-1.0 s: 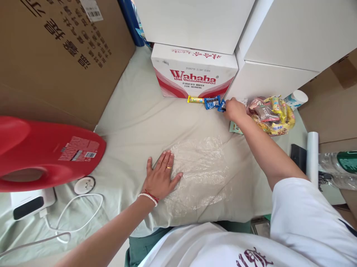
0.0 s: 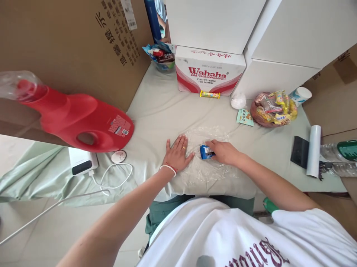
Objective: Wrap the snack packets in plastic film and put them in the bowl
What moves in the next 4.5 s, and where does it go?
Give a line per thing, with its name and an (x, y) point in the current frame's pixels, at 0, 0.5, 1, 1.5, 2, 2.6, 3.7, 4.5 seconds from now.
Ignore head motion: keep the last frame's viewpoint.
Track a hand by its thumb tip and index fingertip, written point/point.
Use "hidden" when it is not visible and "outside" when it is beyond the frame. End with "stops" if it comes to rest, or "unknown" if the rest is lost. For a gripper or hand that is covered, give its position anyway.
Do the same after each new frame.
clear plastic film sheet: (206, 157) (206, 157) (206, 157) (206, 158) (205, 146) (204, 145) (209, 153) hidden
left hand: (194, 153)/(188, 138) (194, 153)/(189, 138) (183, 155)/(189, 143) (184, 172)/(189, 157) (184, 150)/(185, 152) (188, 146)/(183, 145) (205, 162)/(209, 157) (189, 174)/(194, 170)
right hand: (214, 157)/(207, 146) (214, 156)/(210, 149) (214, 165)/(210, 152) (228, 166)/(221, 166) (225, 145)/(224, 147) (203, 133)/(201, 134) (220, 163)/(216, 160) (188, 152)/(190, 149)

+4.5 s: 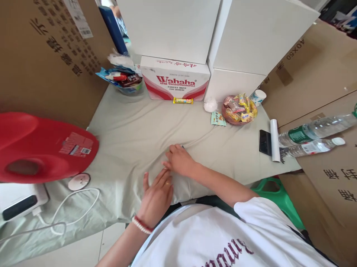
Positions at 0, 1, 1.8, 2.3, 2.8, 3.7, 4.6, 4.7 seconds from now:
crumpled wad of plastic film: (210, 105) (210, 105) (210, 105) (210, 108) (203, 121) (198, 133) (212, 103) (215, 97)
clear plastic film sheet: hidden hidden hidden hidden hidden (190, 137) (172, 148) (163, 155)
left hand: (168, 184)/(174, 179) (160, 181)/(163, 177) (159, 181)/(163, 177) (159, 181)/(163, 178) (168, 166)/(170, 168) (188, 138)/(189, 138) (158, 153)/(157, 153) (152, 165)/(150, 160)
right hand: (165, 161)/(168, 157) (229, 100)/(227, 99) (217, 94)/(220, 95) (213, 102)/(212, 102) (206, 122)/(205, 122) (203, 130)/(201, 126) (208, 105)/(214, 101) (210, 101)/(215, 97)

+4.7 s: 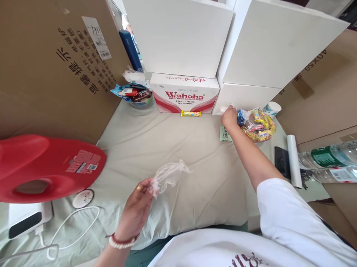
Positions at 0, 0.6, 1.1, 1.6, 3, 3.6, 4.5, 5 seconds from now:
crumpled wad of plastic film: (224, 110) (225, 118) stops
clear plastic film sheet: (167, 176) (166, 179) (180, 186) (188, 190) (202, 189) (201, 174) (190, 166) (193, 165)
left hand: (154, 188)/(153, 180) (168, 202)/(167, 188) (172, 194)/(168, 198) (171, 201)/(165, 194) unknown
right hand: (219, 114)/(225, 110) (207, 136)/(210, 129) (187, 182)/(191, 180) (203, 177)/(208, 178) (206, 179)/(207, 181) (223, 159)/(219, 159) (200, 151)/(204, 149) (207, 152)/(210, 153)

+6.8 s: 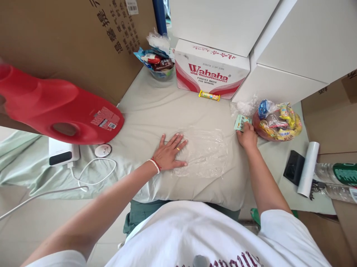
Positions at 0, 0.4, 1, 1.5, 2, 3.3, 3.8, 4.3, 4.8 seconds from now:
light green snack packet: (243, 123) (243, 128) (244, 133) (200, 146) (202, 145) (194, 149) stops
yellow snack bar: (210, 96) (210, 96) (210, 96) (210, 96) (210, 96) (205, 117) (193, 156) (197, 159) (195, 148)
left hand: (187, 163)/(187, 141) (187, 163)/(185, 138) (188, 160)/(186, 138) (188, 160)/(186, 137) (189, 161)/(186, 138) (183, 151)/(181, 134) (182, 150)/(183, 137) (177, 155)/(182, 144) (168, 168)/(183, 157)
right hand: (239, 131)/(243, 124) (246, 140)/(244, 138) (239, 136)/(250, 131) (204, 153)/(206, 139) (207, 151)/(201, 142) (207, 122)/(208, 116) (189, 157)/(185, 147) (203, 161)/(199, 154) (202, 148)/(197, 142)

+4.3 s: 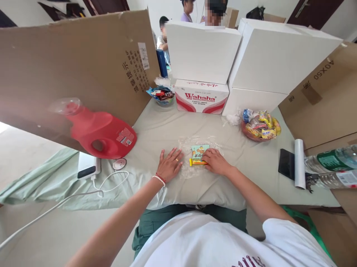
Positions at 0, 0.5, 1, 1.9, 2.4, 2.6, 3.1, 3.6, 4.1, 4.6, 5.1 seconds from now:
clear plastic film sheet: (199, 156) (199, 156) (195, 149) (197, 148) (200, 148) (197, 148) (195, 150) (192, 150) (192, 150) (195, 149) (198, 150)
yellow snack bar: (199, 162) (196, 153) (193, 150) (193, 150) (193, 150) (193, 150) (193, 150) (193, 150) (195, 151) (195, 154) (199, 155)
left hand: (182, 162)/(185, 154) (175, 175)/(187, 164) (179, 161)/(184, 161) (179, 146)/(184, 149) (187, 147)/(184, 151) (179, 149)/(176, 152) (187, 141)/(181, 143) (177, 146)/(173, 142) (179, 147)/(179, 154) (179, 150)/(181, 148) (195, 156)/(200, 154)
right hand: (204, 166)/(200, 160) (202, 155)/(198, 150) (213, 157)/(211, 159) (195, 154)/(191, 151) (196, 154)/(191, 150) (196, 154)/(192, 150) (196, 154)/(192, 150) (196, 154)/(192, 150) (195, 155)/(194, 151) (195, 150)/(195, 152) (202, 140)/(202, 136)

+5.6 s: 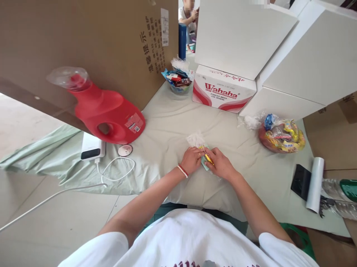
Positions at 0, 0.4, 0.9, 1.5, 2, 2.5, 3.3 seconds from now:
clear plastic film sheet: (201, 150) (199, 149) (206, 154) (209, 160) (204, 154) (199, 150) hidden
light green snack packet: (206, 160) (203, 155) (206, 154) (206, 156) (202, 154) (199, 150) hidden
yellow snack bar: (208, 157) (204, 153) (207, 160) (208, 161) (204, 157) (200, 150) hidden
left hand: (200, 155)/(206, 156) (196, 145)/(189, 141) (205, 165)/(214, 157) (204, 166)/(213, 159) (203, 168)/(212, 159) (185, 170)/(189, 168) (189, 184)/(193, 181)
right hand: (206, 161)/(203, 149) (205, 162)/(199, 154) (209, 171)/(204, 165) (218, 172)/(219, 170) (210, 151)/(210, 151) (200, 156)/(202, 152) unknown

